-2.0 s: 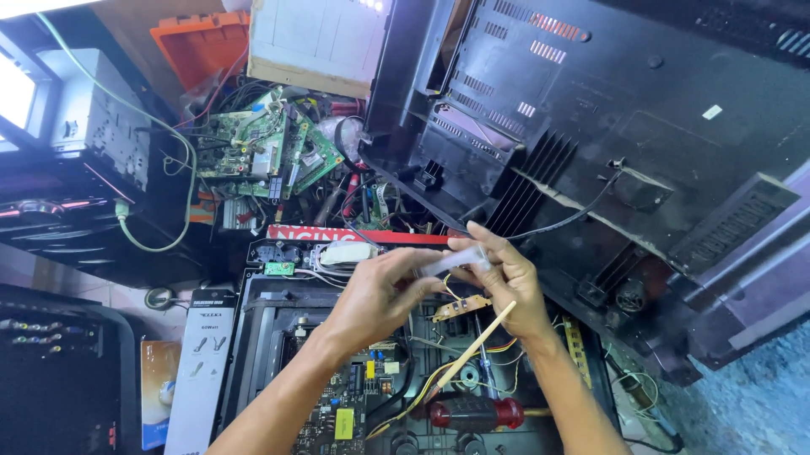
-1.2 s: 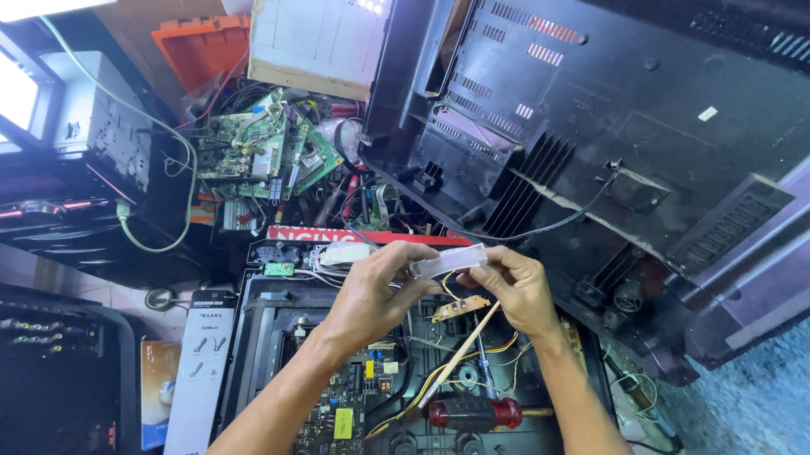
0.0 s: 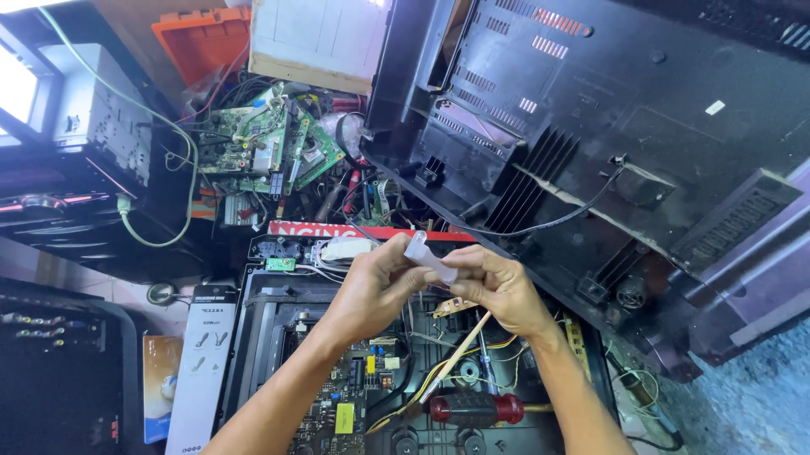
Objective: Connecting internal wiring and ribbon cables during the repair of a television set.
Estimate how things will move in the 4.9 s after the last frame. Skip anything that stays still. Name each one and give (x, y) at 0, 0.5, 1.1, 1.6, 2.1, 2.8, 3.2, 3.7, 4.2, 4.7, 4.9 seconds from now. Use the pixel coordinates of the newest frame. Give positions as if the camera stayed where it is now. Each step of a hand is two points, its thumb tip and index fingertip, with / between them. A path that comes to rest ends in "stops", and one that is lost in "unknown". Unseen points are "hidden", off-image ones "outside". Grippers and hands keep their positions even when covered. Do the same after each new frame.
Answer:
clear plastic bracket: (430, 258) (438, 252) (443, 251) (443, 251) (445, 251) (452, 244) (454, 243) (456, 246) (456, 255) (452, 245) (449, 246)
left hand: (440, 272)/(437, 262) (413, 254)/(418, 216) (411, 255)/(419, 226) (411, 257)/(419, 224) (412, 257)/(421, 226) (419, 259)/(431, 251) (420, 267)/(435, 264) (417, 271)/(436, 273) (414, 269)/(433, 258) (411, 262)/(432, 240) (414, 260)/(433, 239)
right hand: (448, 287)/(442, 259) (467, 265)/(464, 231) (480, 254)/(478, 229) (480, 254)/(477, 229) (500, 236)/(479, 236) (490, 245)/(478, 253) (487, 246)/(478, 248) (486, 243)/(478, 251) (486, 247)/(483, 246) (484, 252)/(480, 254) (482, 254)/(479, 257)

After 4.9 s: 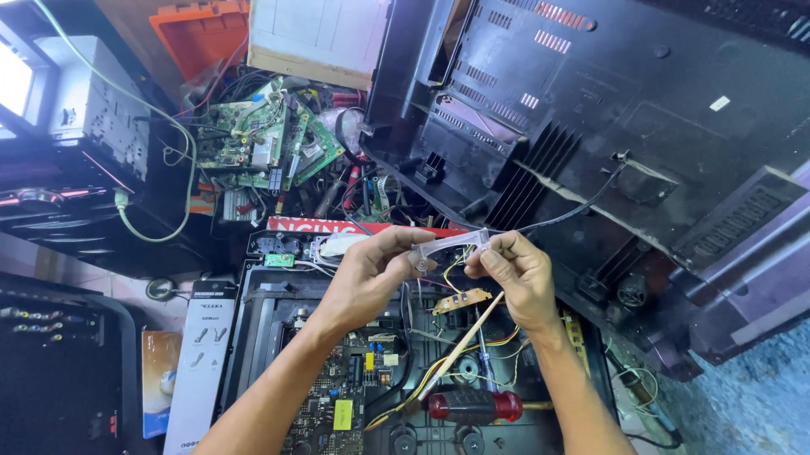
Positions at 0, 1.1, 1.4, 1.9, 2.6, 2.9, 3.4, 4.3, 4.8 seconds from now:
clear plastic bracket: (451, 243) (406, 199) (410, 201) (412, 200) (411, 196) (411, 197) (412, 212) (412, 246) (422, 244)
left hand: (415, 257)/(434, 236) (384, 223)/(386, 201) (387, 224)/(388, 200) (388, 221)/(388, 198) (386, 214)/(386, 194) (389, 219)/(388, 201) (391, 228)/(397, 212) (389, 256)/(393, 244) (391, 251)/(400, 237)
right hand: (483, 251)/(481, 254) (451, 257)/(447, 254) (449, 253)/(444, 253) (448, 253)/(443, 251) (411, 265)/(400, 262) (389, 305)/(397, 269) (369, 347)/(390, 271) (436, 262)/(436, 277) (446, 247)/(434, 232)

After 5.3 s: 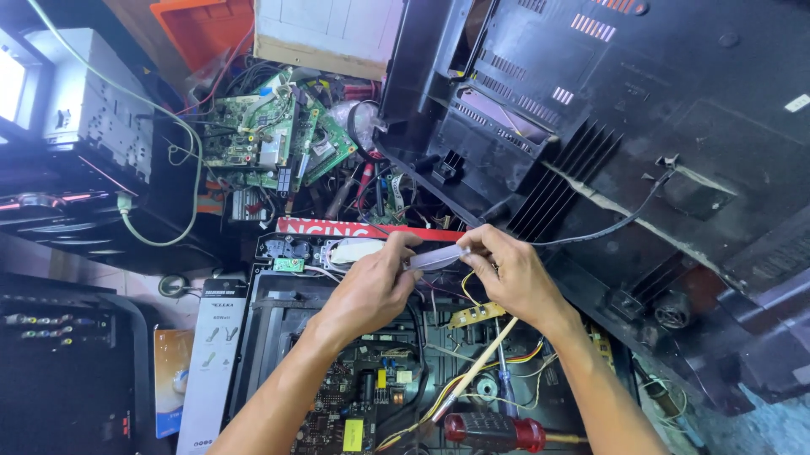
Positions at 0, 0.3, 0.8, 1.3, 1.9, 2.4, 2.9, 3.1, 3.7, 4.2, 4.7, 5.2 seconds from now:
clear plastic bracket: (437, 258) (442, 263) (440, 269) (440, 263) (453, 241) (457, 237) (454, 232) (453, 231) (448, 230) (442, 244) (443, 255) (442, 248)
left hand: (411, 274)/(418, 247) (418, 285)/(424, 259) (413, 293)/(423, 266) (417, 289)/(425, 253) (413, 281)/(423, 228) (412, 284)/(428, 259) (401, 302)/(427, 290) (404, 302)/(426, 295) (407, 318)/(426, 295) (402, 310)/(424, 295) (408, 301)/(425, 296) (414, 295)/(426, 294)
right hand: (467, 255)/(458, 243) (470, 257)/(466, 250) (456, 278)/(459, 250) (458, 262)/(445, 247) (468, 235)/(468, 225) (465, 234)/(469, 225) (469, 241)/(470, 221) (468, 240)/(472, 223) (472, 241)/(470, 224) (470, 249)/(460, 239) (466, 256)/(461, 248) (463, 253)/(461, 253)

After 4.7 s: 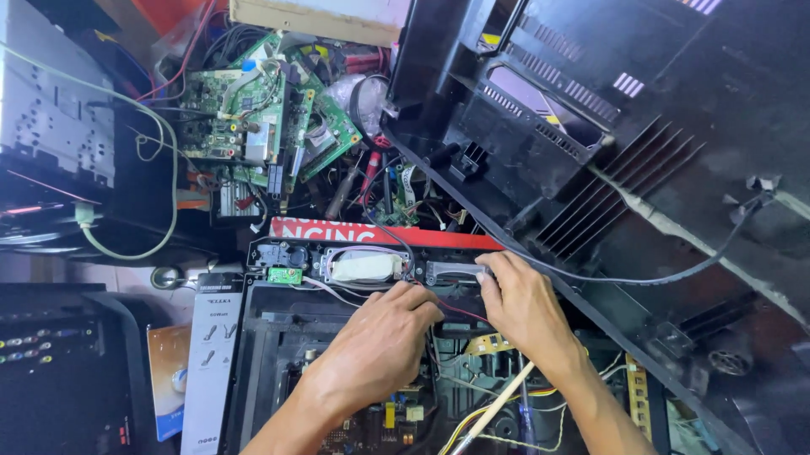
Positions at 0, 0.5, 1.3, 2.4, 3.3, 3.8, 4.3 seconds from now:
clear plastic bracket: (458, 270) (458, 263) (460, 259) (465, 287) (457, 279) (468, 280) (474, 283)
right hand: (485, 274)/(478, 262) (482, 271)/(479, 269) (479, 276)/(473, 266) (478, 266)/(489, 261) (465, 277)/(484, 279) (474, 307)/(486, 318) (484, 315)/(494, 325)

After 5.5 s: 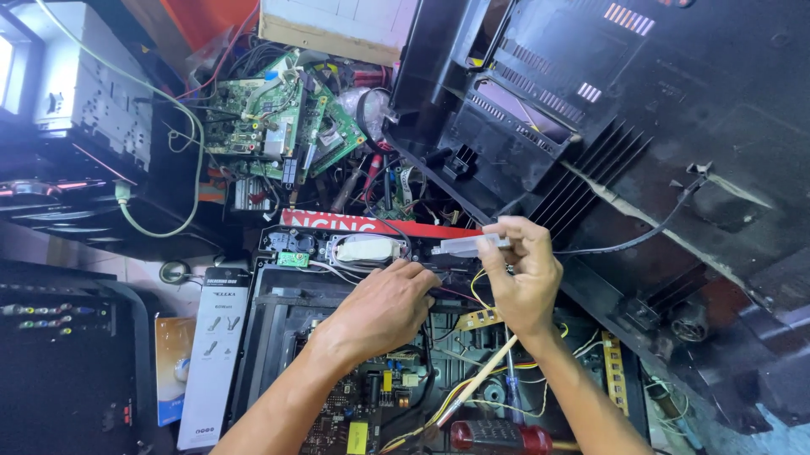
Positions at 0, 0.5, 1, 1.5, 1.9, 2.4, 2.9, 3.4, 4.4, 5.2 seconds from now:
clear plastic bracket: (468, 245) (452, 268) (450, 263) (452, 256) (452, 259) (455, 249) (453, 245) (450, 251) stops
left hand: (426, 299)/(430, 292) (425, 308)/(427, 300) (437, 310)/(431, 295) (438, 311)/(429, 298) (439, 312)/(430, 301) (439, 312)/(432, 299) (437, 313)/(430, 304) (436, 315)/(423, 314) (439, 311)/(430, 301) (440, 311)/(431, 301)
right hand: (482, 240)/(498, 229) (463, 253)/(467, 244) (457, 265)/(458, 246) (464, 262)/(463, 255) (469, 262)/(466, 267) (470, 260)/(460, 253) (471, 249)/(459, 243) (467, 254)/(454, 248) (462, 260)/(457, 263) (475, 258)/(453, 252)

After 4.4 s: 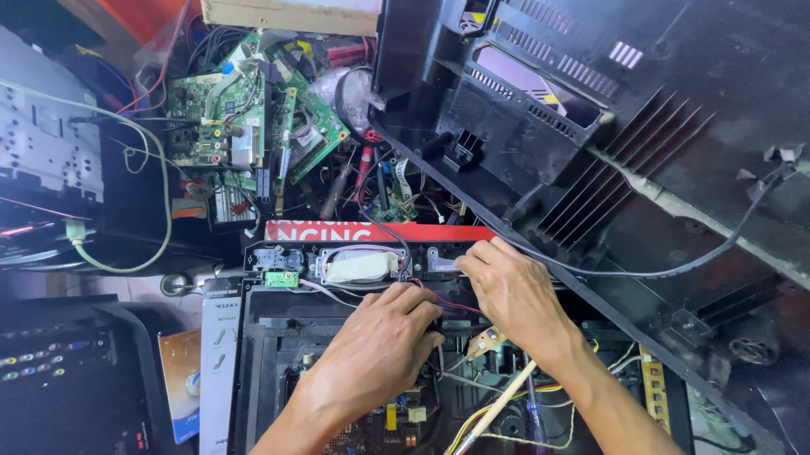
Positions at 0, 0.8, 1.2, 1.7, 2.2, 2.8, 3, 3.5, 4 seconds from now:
right hand: (469, 269)/(463, 272) (484, 265)/(459, 258) (474, 262)/(455, 256) (470, 268)/(453, 257) (467, 269)/(462, 272) (465, 274)/(461, 269) stops

